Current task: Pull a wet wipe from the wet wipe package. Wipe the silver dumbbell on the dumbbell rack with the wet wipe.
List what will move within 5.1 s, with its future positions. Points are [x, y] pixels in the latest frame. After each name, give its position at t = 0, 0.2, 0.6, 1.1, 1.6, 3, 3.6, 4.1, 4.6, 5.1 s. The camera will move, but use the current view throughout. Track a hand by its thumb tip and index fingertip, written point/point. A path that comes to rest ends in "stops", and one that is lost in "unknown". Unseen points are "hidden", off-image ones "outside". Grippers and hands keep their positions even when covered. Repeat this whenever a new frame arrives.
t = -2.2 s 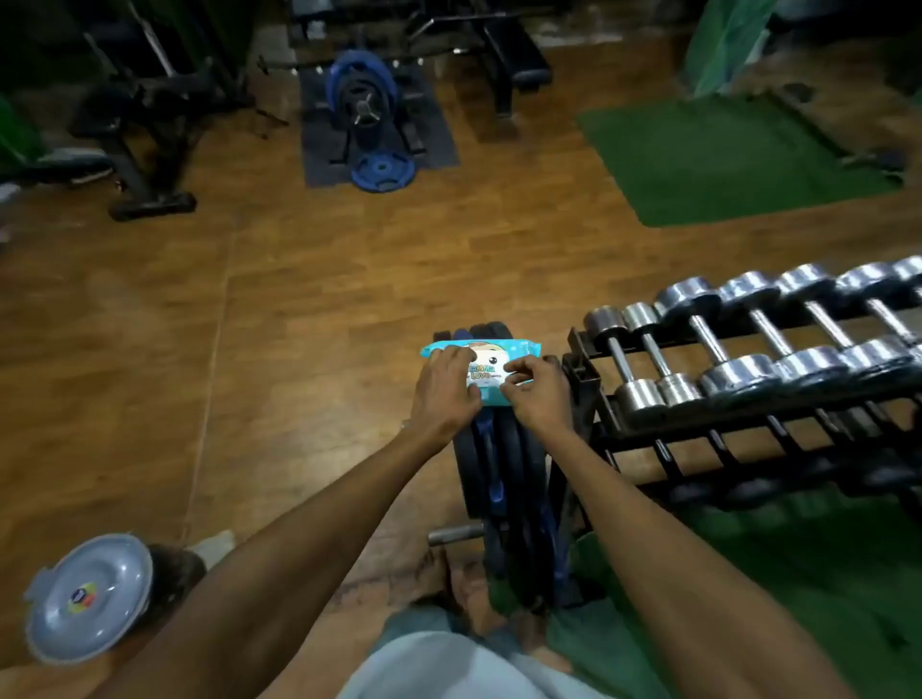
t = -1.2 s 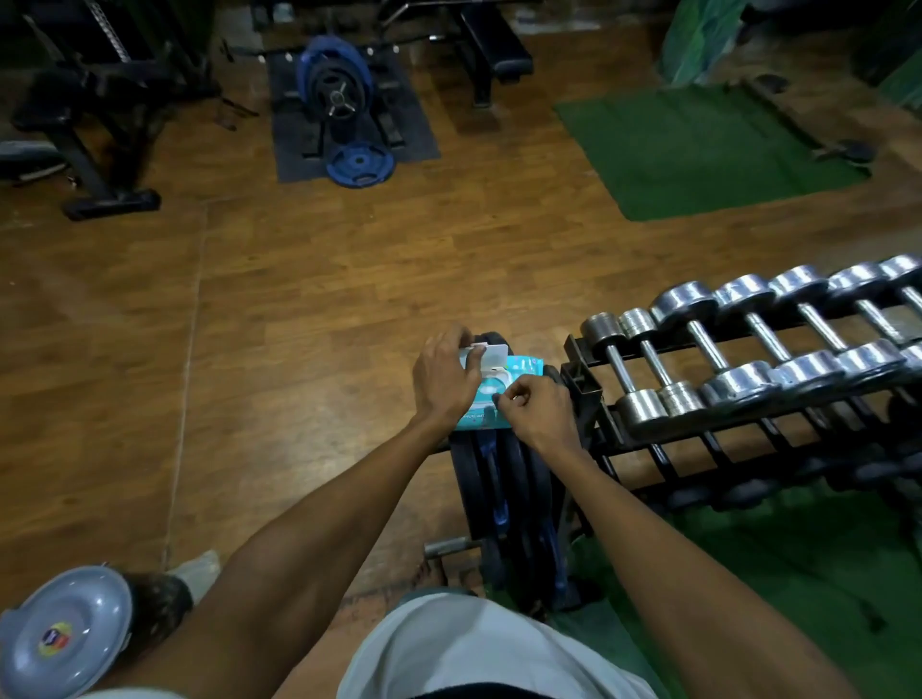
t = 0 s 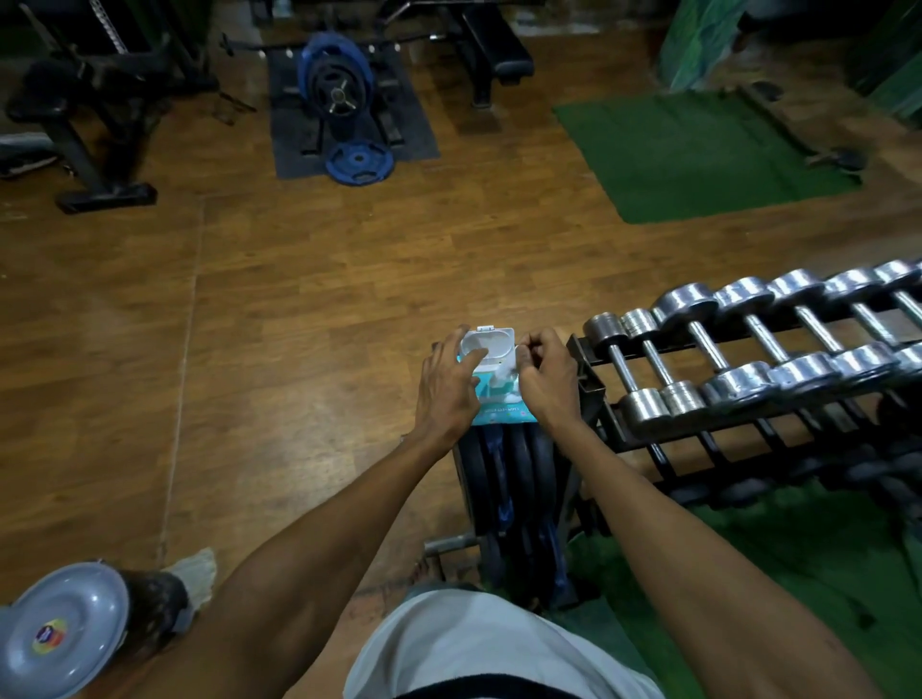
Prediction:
white wet wipe: [510, 362] [512, 351] [546, 348] [604, 402] [660, 462] [832, 408] [704, 353] [654, 353] [641, 371] [629, 388]
left hand: [468, 388]/[482, 357] [472, 393]/[485, 368] [534, 364]/[529, 363] [589, 382]/[589, 377] [642, 405]/[636, 436] [811, 377]/[815, 397] [707, 342]/[710, 349] [652, 381]/[641, 373] [661, 387]/[626, 393] [662, 386]/[631, 392]
right hand: [524, 349]/[521, 350] [528, 326]/[526, 331] [574, 292]/[569, 296] [640, 382]/[633, 378] [684, 466]/[686, 477] [833, 409]/[830, 415] [696, 348]/[696, 347] [656, 352]/[650, 348] [636, 384]/[627, 388] [645, 385]/[635, 387]

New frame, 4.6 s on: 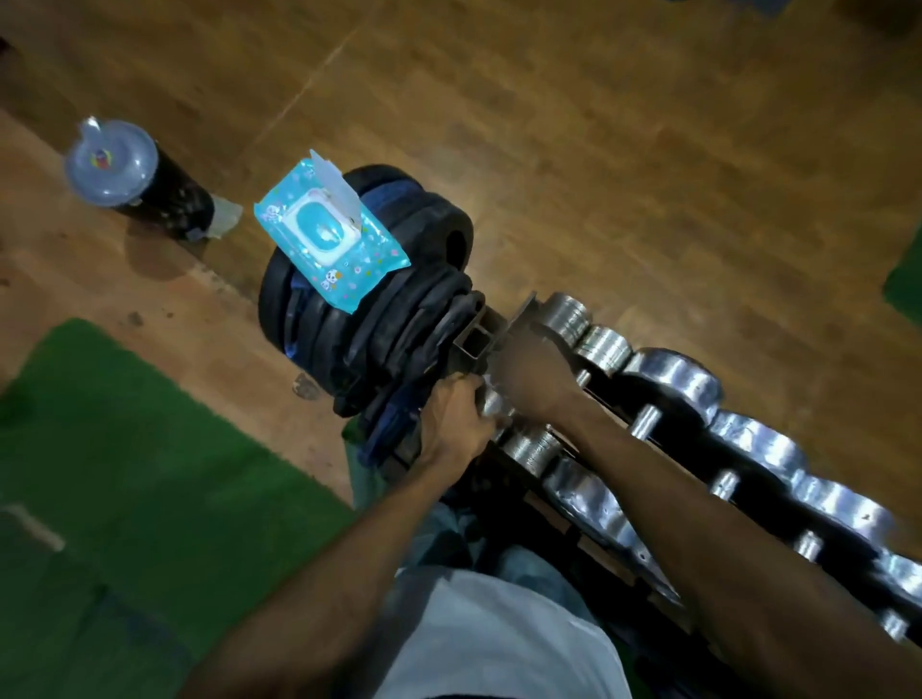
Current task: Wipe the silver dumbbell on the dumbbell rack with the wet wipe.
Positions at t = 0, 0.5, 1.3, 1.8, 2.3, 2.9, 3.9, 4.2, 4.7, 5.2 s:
white wet wipe: [516, 380] [494, 383] [518, 394] [507, 389] [496, 385] [510, 366] [541, 352] [518, 386] [527, 363] [510, 388]
right hand: [506, 388]/[495, 381] [509, 396]/[501, 389] [526, 397]/[519, 387] [518, 394]/[514, 389] [504, 388]/[497, 381] [514, 385]/[512, 372] [551, 358]/[549, 358] [525, 383]/[524, 378] [522, 371]/[523, 365] [523, 396]/[515, 383]

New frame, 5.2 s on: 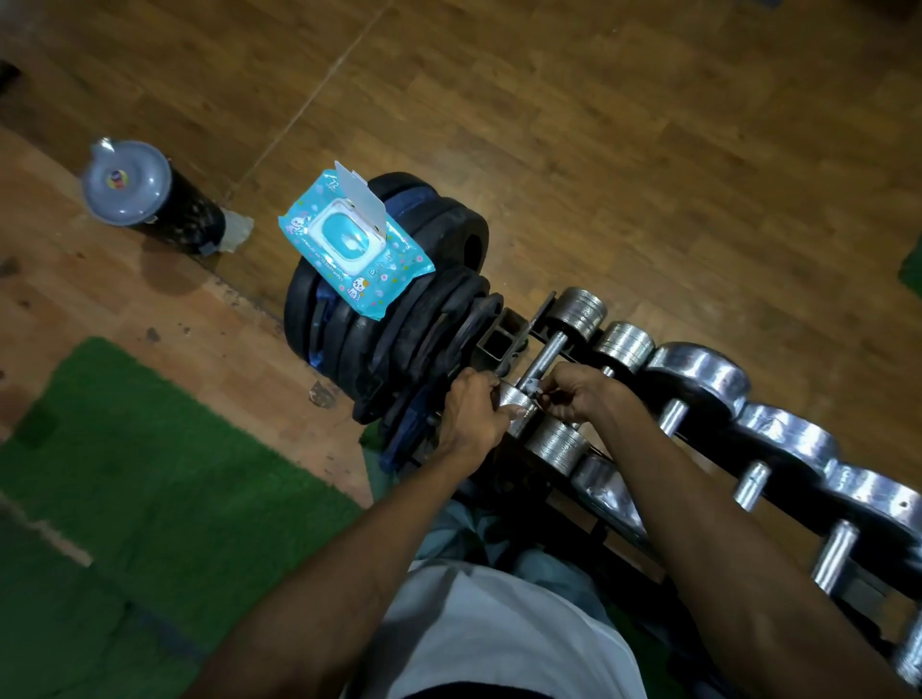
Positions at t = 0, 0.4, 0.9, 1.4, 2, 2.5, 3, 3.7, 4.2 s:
white wet wipe: [534, 388] [541, 376] [551, 348] [555, 331] [548, 340] [550, 330] [521, 390] [564, 350] [537, 393]
right hand: [548, 395]/[540, 383] [551, 385]/[541, 378] [561, 355]/[559, 350] [558, 374]/[551, 340] [553, 378]/[538, 355] [554, 373]/[544, 339] [529, 389]/[513, 381] [546, 361]/[559, 349] [545, 390]/[547, 399]

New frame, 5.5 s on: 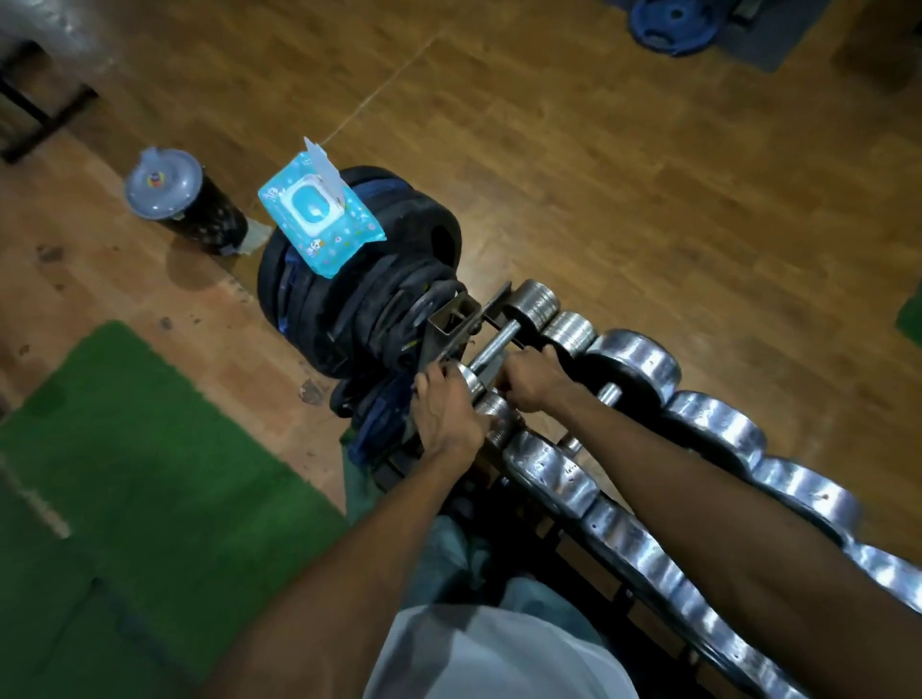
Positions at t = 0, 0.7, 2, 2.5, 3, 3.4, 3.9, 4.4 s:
white wet wipe: hidden [504, 386] hidden [518, 398] [512, 394] [502, 392] [513, 370] [519, 367]
right hand: [515, 393]/[515, 398] [526, 405]/[518, 398] [520, 407]/[520, 404] [519, 406]/[517, 399] [523, 400]/[515, 387] [519, 401]/[494, 388] [530, 383]/[516, 376] [535, 391]/[522, 374]

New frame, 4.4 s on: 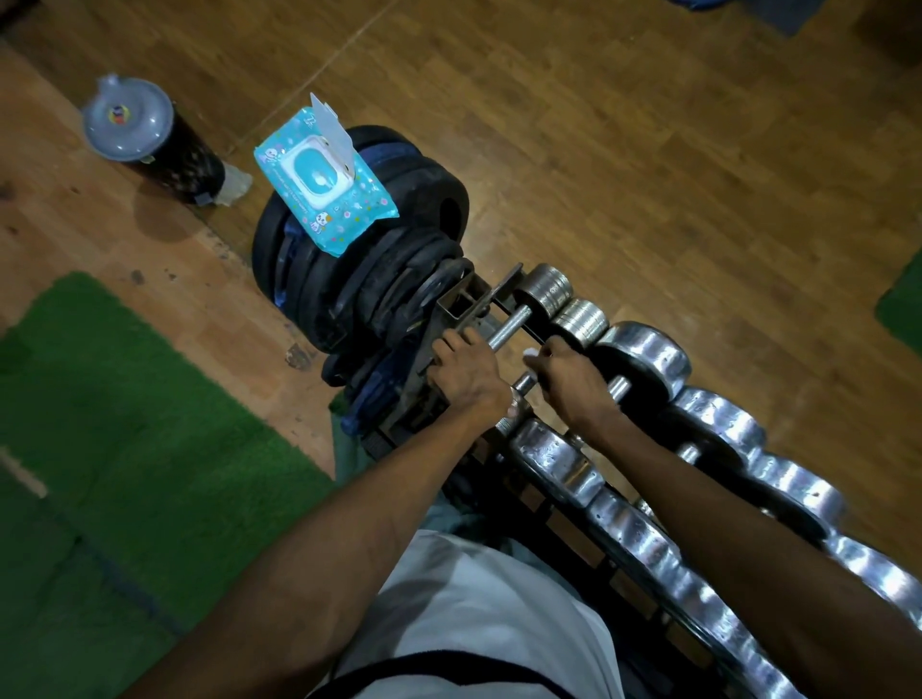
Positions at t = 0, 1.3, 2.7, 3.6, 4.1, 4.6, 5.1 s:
white wet wipe: [530, 356] [561, 363] [535, 394] hidden hidden [509, 377] [527, 389]
left hand: [507, 406]/[466, 345] [495, 399]/[465, 342] [496, 397]/[466, 342] [495, 389]/[468, 343] [497, 399]/[469, 343] stops
right hand: [545, 381]/[532, 363] [568, 364]/[563, 362] [543, 382]/[545, 396] [540, 367]/[534, 338] [543, 353]/[542, 352] [532, 387]/[512, 381] [551, 407]/[534, 400]

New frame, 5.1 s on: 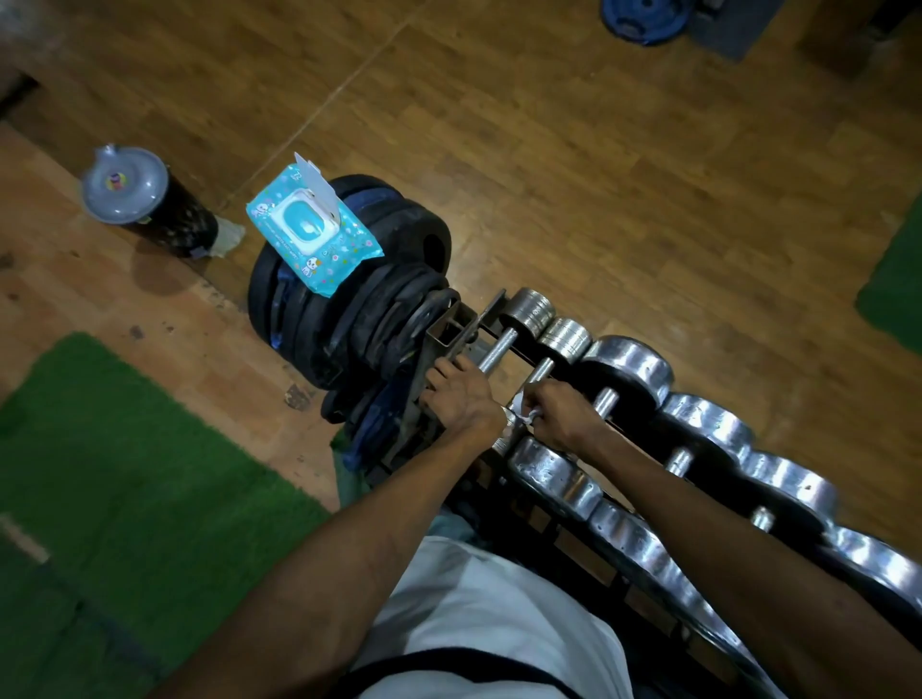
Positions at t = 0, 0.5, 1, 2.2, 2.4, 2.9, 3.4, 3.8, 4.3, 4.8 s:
white wet wipe: [519, 408] [546, 405] [586, 401] [568, 432] [565, 441] [546, 436] [595, 464] [567, 449] [597, 406] [622, 414]
left hand: [496, 419]/[459, 372] [513, 426]/[477, 381] [535, 422]/[518, 404] [590, 463]/[544, 446] [606, 494]/[547, 446] [603, 494]/[546, 449] [603, 493]/[544, 446] [602, 491]/[543, 445] [604, 495]/[546, 452] [604, 495]/[548, 455]
right hand: [544, 423]/[527, 418] [549, 415]/[550, 411] [579, 400]/[583, 397] [590, 427]/[579, 424] [586, 435]/[575, 434] [561, 434]/[567, 441] [599, 475]/[588, 466] [587, 480]/[594, 470] [601, 427]/[609, 419] [618, 416]/[625, 408]

